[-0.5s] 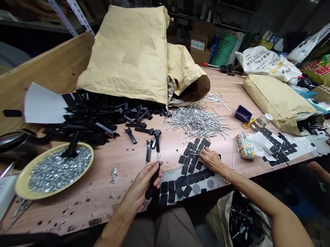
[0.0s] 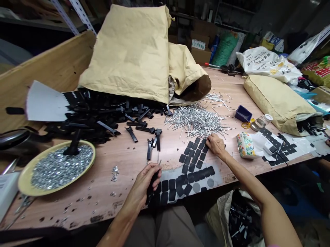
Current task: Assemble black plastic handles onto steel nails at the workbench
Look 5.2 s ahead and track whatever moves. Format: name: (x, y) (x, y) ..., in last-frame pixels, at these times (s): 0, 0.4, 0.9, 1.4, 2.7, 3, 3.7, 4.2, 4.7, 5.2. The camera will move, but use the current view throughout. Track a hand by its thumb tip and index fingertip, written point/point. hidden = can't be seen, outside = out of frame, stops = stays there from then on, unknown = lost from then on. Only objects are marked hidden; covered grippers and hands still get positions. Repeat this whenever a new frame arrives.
black plastic handle with nail: (154, 179) (154, 180) (146, 184) (132, 195) (95, 204) (104, 208) (125, 203) (135, 203) (142, 193) (160, 190)
black plastic handle with nail: (224, 146) (220, 154) hidden hidden hidden hidden hidden hidden hidden hidden
left hand: (162, 166)/(158, 170) (163, 167)/(159, 171) (156, 171)/(157, 171) (143, 179)/(148, 179) (96, 197)/(119, 182) (113, 201)/(123, 191) (130, 199)/(142, 188) (139, 199)/(147, 201) (145, 192)/(152, 192) (160, 169)/(167, 166)
right hand: (204, 144)/(204, 147) (202, 149)/(203, 152) (219, 160)/(217, 162) (196, 172)/(195, 172) (99, 187)/(110, 185) (112, 195)/(123, 189) (134, 198)/(135, 194) (144, 200)/(142, 197) (149, 178)/(161, 192) (162, 178)/(162, 177)

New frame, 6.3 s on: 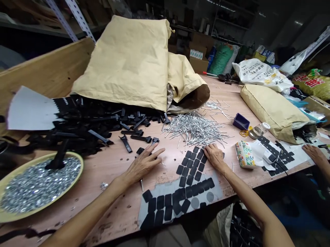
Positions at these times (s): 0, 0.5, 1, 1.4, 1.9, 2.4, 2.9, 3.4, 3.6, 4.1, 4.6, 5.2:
black plastic handle with nail: (222, 155) (222, 156) (219, 168) (222, 172) hidden hidden hidden hidden hidden hidden hidden hidden
black plastic handle with nail: (141, 151) (146, 164) (152, 183) (140, 196) (115, 243) outside (76, 238) (81, 246) outside (93, 243) (95, 244) (98, 240)
left hand: (156, 159)/(161, 162) (168, 166)/(175, 164) (161, 177)/(164, 174) (152, 188)/(155, 183) (123, 235)/(137, 214) outside/(76, 233) (60, 243)/(101, 211) outside/(113, 213) outside/(118, 218) (94, 242)/(115, 221) (95, 243)/(120, 227) (95, 242)/(115, 220)
right hand: (204, 148)/(205, 151) (201, 153)/(202, 156) (197, 170)/(199, 173) (201, 168)/(202, 171) (209, 203)/(208, 196) (106, 209)/(110, 208) (83, 210)/(95, 213) (87, 230)/(98, 223) (97, 234)/(107, 224) (100, 231)/(109, 225) (103, 235)/(107, 232) (104, 227)/(118, 226)

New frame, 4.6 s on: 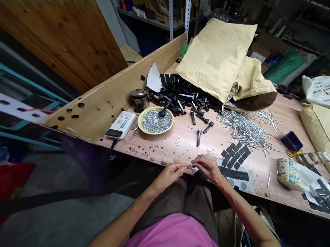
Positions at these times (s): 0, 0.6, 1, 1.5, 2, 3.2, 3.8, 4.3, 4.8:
black plastic handle with nail: (185, 167) (187, 166) (186, 162) (195, 169) (192, 166) (197, 167) (192, 174) (230, 161) hidden
black plastic handle with nail: (199, 138) (199, 138) (199, 138) (199, 138) (199, 138) (199, 138) (199, 138) (199, 138) (188, 139)
left hand: (187, 167)/(192, 168) (187, 166)/(193, 162) (191, 161)/(195, 159) (199, 155)/(198, 153) (200, 162)/(204, 160) (203, 163)/(206, 164) (204, 157)/(205, 158) (199, 149)/(205, 147) (199, 147)/(203, 149)
right hand: (194, 165)/(190, 166) (196, 161)/(196, 166) (199, 155)/(202, 163) (199, 159)/(196, 156) (205, 157)/(202, 155) (208, 160)/(205, 162) (208, 156)/(207, 162) (224, 156)/(222, 159) (243, 153)/(241, 154)

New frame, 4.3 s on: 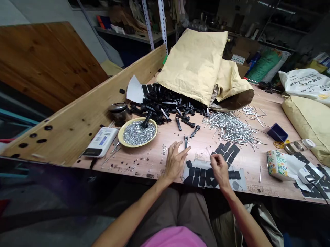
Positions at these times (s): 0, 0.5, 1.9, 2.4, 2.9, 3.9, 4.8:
black plastic handle with nail: (217, 161) hidden (245, 169) (241, 169) hidden hidden hidden
black plastic handle with nail: (186, 142) (175, 145) (189, 157) (184, 158) (183, 158) (177, 163) (148, 171)
left hand: (186, 153)/(192, 150) (186, 151)/(191, 153) (203, 160)/(210, 160) (198, 160)/(206, 159) (198, 161)/(206, 159) (196, 160)/(200, 159) (156, 167)/(158, 162)
right hand: (210, 157)/(209, 160) (233, 150)/(231, 152) (225, 167)/(226, 170) (221, 166)/(221, 169) (231, 155)/(229, 159) (235, 161)/(234, 164) (170, 150)/(169, 150)

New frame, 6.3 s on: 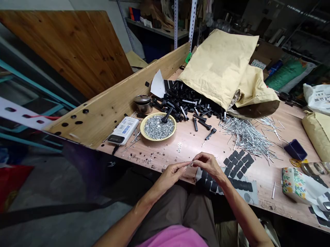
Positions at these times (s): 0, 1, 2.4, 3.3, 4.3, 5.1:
black plastic handle with nail: (185, 167) (201, 197) (223, 197) (224, 216) hidden hidden
left hand: (189, 168)/(191, 162) (199, 203)/(203, 199) (223, 197)/(223, 200) (234, 206)/(231, 204) (218, 190)/(217, 180) (227, 195)/(233, 191)
right hand: (193, 162)/(193, 161) (202, 199)/(200, 197) (230, 197)/(223, 199) (227, 219)/(222, 206) (255, 209)/(251, 209) (254, 211)/(249, 210)

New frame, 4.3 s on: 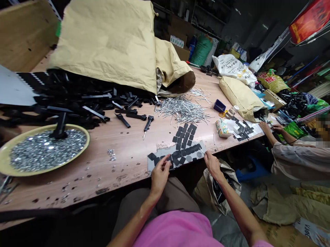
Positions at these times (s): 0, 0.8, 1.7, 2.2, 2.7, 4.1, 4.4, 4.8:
left hand: (170, 161)/(169, 155) (183, 160)/(187, 154) (149, 161)/(150, 151) (146, 161)/(145, 151) (146, 161)/(142, 151) (147, 161)/(142, 150) (147, 158)/(143, 148) (146, 158)/(149, 149)
right hand: (206, 155)/(204, 157) (204, 156)/(202, 158) (205, 153)/(204, 155) (207, 151)/(206, 151) (182, 163)/(181, 165) (196, 157)/(195, 160) (224, 171)/(224, 172) (167, 134)/(158, 132)

